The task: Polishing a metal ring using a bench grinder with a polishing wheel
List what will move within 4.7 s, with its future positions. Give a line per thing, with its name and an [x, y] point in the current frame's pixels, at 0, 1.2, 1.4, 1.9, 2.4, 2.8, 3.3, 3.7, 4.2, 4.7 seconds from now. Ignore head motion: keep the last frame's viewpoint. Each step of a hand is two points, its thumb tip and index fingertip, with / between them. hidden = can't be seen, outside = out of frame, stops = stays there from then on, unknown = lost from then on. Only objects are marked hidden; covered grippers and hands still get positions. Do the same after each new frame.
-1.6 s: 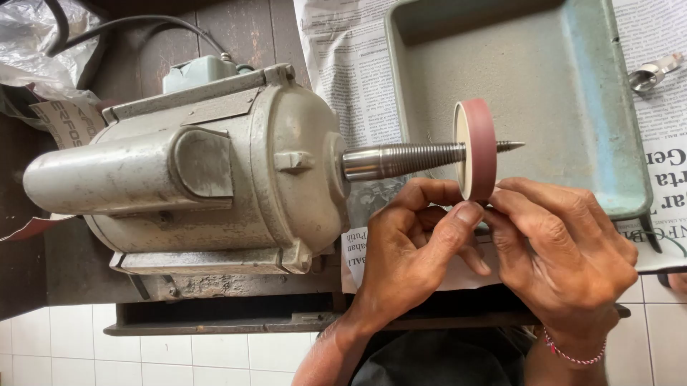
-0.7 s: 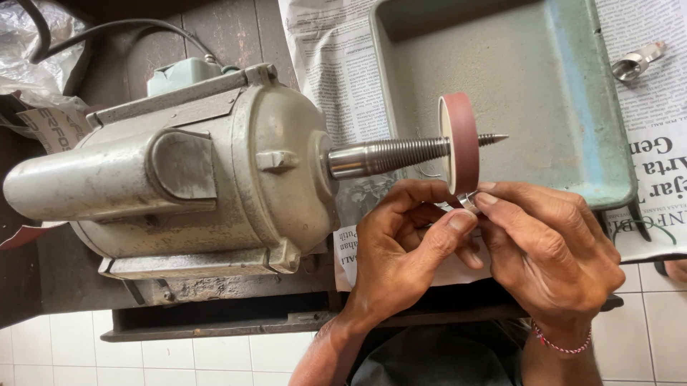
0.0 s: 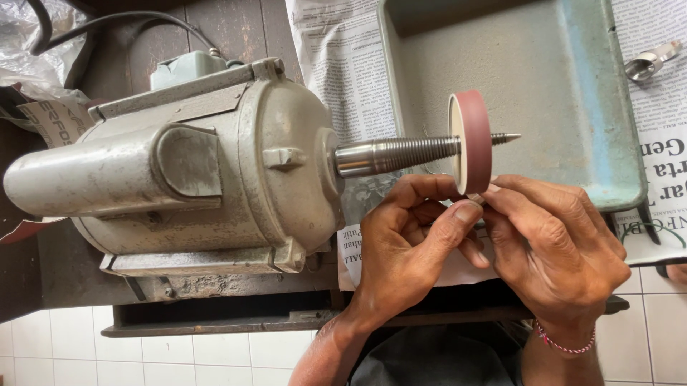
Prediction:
left hand: [474, 208]/[463, 191] [484, 226]/[467, 198] [486, 232]/[462, 202] [480, 215]/[471, 195] [475, 208]/[466, 191] [476, 204]/[469, 189] [482, 224]/[469, 199] [480, 218]/[470, 193] [473, 210]/[460, 191] [475, 211]/[461, 188]
right hand: [490, 195]/[494, 192] [507, 220]/[502, 206] [505, 212]/[501, 210] [501, 198]/[497, 198] [488, 193]/[495, 193] [497, 190]/[497, 187] [502, 210]/[501, 204] [499, 203]/[496, 201] [493, 194]/[494, 194] [489, 187]/[487, 195]

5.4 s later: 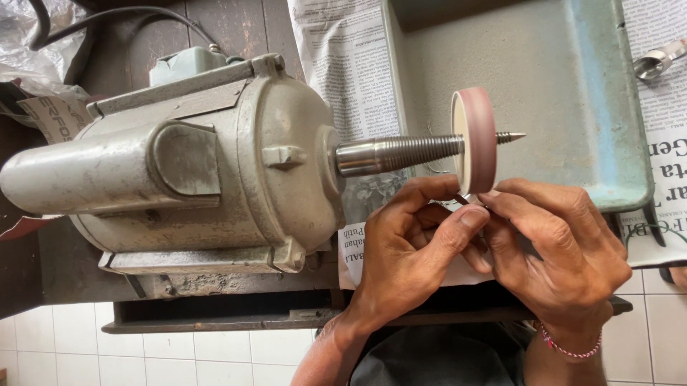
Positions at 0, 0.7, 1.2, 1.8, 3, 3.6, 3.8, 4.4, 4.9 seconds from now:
wide silver ring: [471, 199] [474, 197] [477, 200] [481, 202] hidden [488, 209] [477, 212] [473, 218] [473, 218]
left hand: [479, 214]/[473, 190] [478, 208]/[476, 192] [479, 215]/[473, 200] [480, 220]/[473, 204] [473, 204]/[477, 197] [490, 233]/[486, 197] [481, 233]/[477, 195] [474, 236]/[471, 201] [474, 237]/[471, 203]
right hand: [490, 198]/[493, 197] [492, 192]/[497, 194] [490, 202]/[500, 198] [497, 209]/[505, 206] [493, 188]/[499, 190] [505, 227]/[512, 215] [497, 226]/[500, 218] [493, 229]/[489, 220] [483, 227]/[486, 221]

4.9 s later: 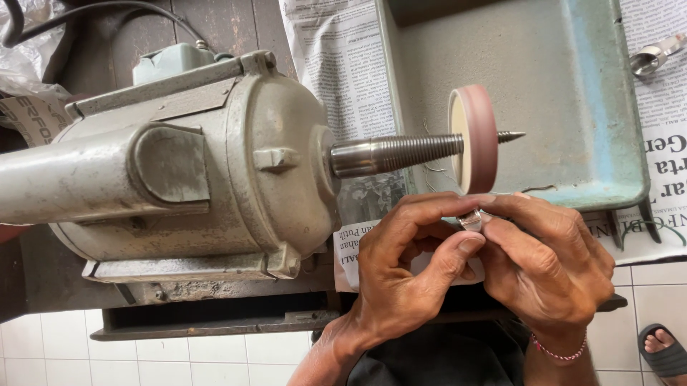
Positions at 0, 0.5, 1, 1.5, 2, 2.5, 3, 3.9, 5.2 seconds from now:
wide silver ring: [471, 220] [466, 216] [464, 216] [468, 220] [472, 222] [472, 221] [474, 221] [459, 202] [452, 185]
left hand: [473, 239]/[470, 204] [468, 237]/[457, 203] [462, 234]/[459, 202] [467, 242]/[464, 206] [464, 239]/[461, 207] [465, 239]/[454, 198] [475, 243]/[467, 205] [445, 211]/[453, 186] [440, 197]/[450, 173]
right hand: [481, 228]/[485, 222] [487, 226]/[485, 217] [487, 223]/[480, 217] [476, 232]/[484, 227] [487, 243]/[488, 226] [488, 233]/[487, 225] [489, 226]/[486, 225] [481, 205]/[490, 202] [476, 185]/[488, 191]

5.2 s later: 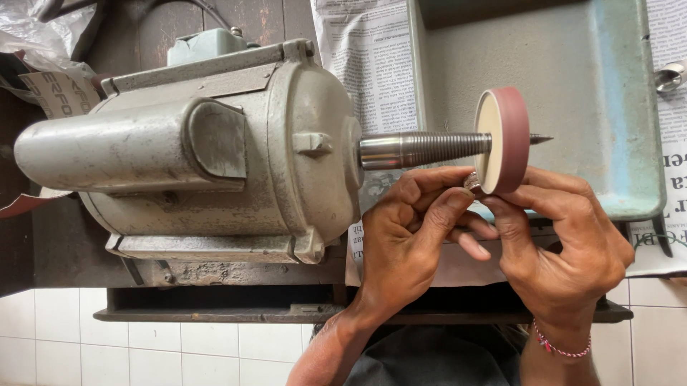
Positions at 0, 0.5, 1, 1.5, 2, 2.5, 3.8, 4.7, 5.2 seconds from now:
wide silver ring: [474, 183] [474, 182] [481, 208] [481, 211] [479, 193] [483, 204] hidden hidden hidden
wide silver ring: outside outside outside outside outside outside outside [561, 180] [492, 239]
left hand: [462, 194]/[472, 172] [460, 189]/[471, 170] [465, 218]/[477, 194] [466, 221]/[475, 197] [464, 203]/[470, 181] [473, 220]/[473, 201] [477, 231]/[490, 216] [481, 234]/[494, 220] [496, 249]/[503, 218]
right hand: [498, 185]/[510, 192] [497, 184]/[507, 190] [503, 215]/[513, 209] [501, 213]/[511, 211] [505, 196]/[510, 200] [500, 206]/[508, 199] outside outside [522, 236]/[508, 232]

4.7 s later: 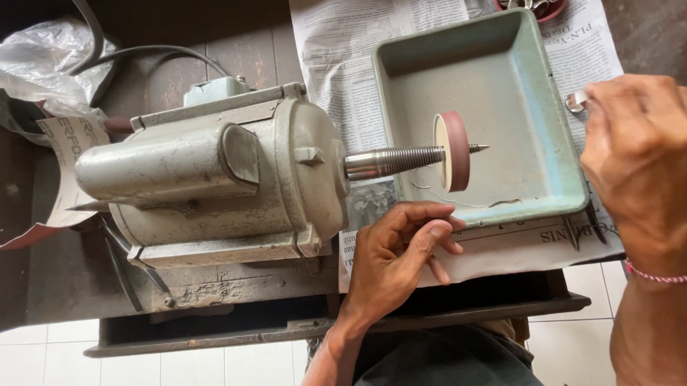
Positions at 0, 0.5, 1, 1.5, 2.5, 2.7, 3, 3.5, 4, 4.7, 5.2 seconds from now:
wide silver ring: [492, 173] [447, 222] [439, 217] [443, 212] [445, 193] [445, 192] [444, 191] [447, 195] [450, 194] stops
left hand: [442, 226]/[452, 214] [455, 237]/[459, 212] [442, 232]/[447, 208] [447, 224]/[448, 202] [447, 206]/[445, 185] [446, 206]/[443, 183] [446, 203]/[443, 183] [450, 213]/[442, 190] [454, 210]/[444, 191] stops
right hand: [602, 102]/[592, 88] [473, 222]/[460, 219] [473, 232]/[469, 222] [452, 217]/[460, 214] [464, 194]/[457, 193] [461, 192]/[456, 191] [463, 191]/[455, 189] [464, 198]/[459, 197] [468, 194]/[464, 194] stops

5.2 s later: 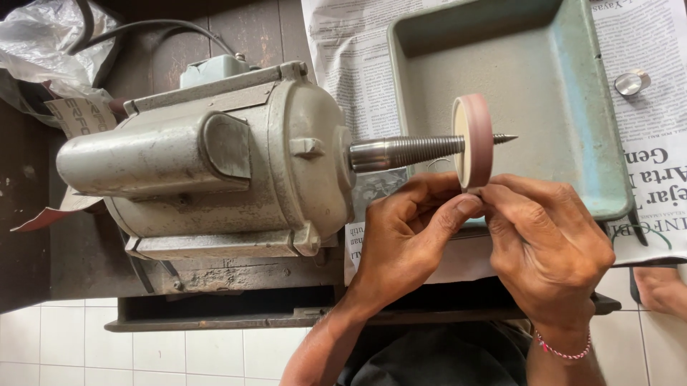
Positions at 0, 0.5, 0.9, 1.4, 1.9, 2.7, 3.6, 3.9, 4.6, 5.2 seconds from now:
wide silver ring: [472, 191] [474, 198] [476, 205] [476, 196] [472, 192] hidden [476, 196] [470, 191] [475, 200] [479, 208]
left hand: [469, 204]/[464, 183] [465, 194]/[467, 184] [479, 227]/[472, 195] [477, 213]/[469, 193] [473, 205]/[466, 190] [470, 194]/[466, 187] [480, 213]/[472, 194] [473, 201]/[465, 189] [471, 193]/[466, 192] [482, 228]/[476, 198]
right hand: [488, 186]/[483, 191] [487, 180]/[476, 178] [495, 204]/[491, 205] [498, 194]/[490, 199] [493, 185]/[481, 191] [490, 180]/[481, 181] [495, 193]/[488, 199] [490, 185]/[482, 192] [486, 178]/[482, 180] [502, 212]/[495, 210]

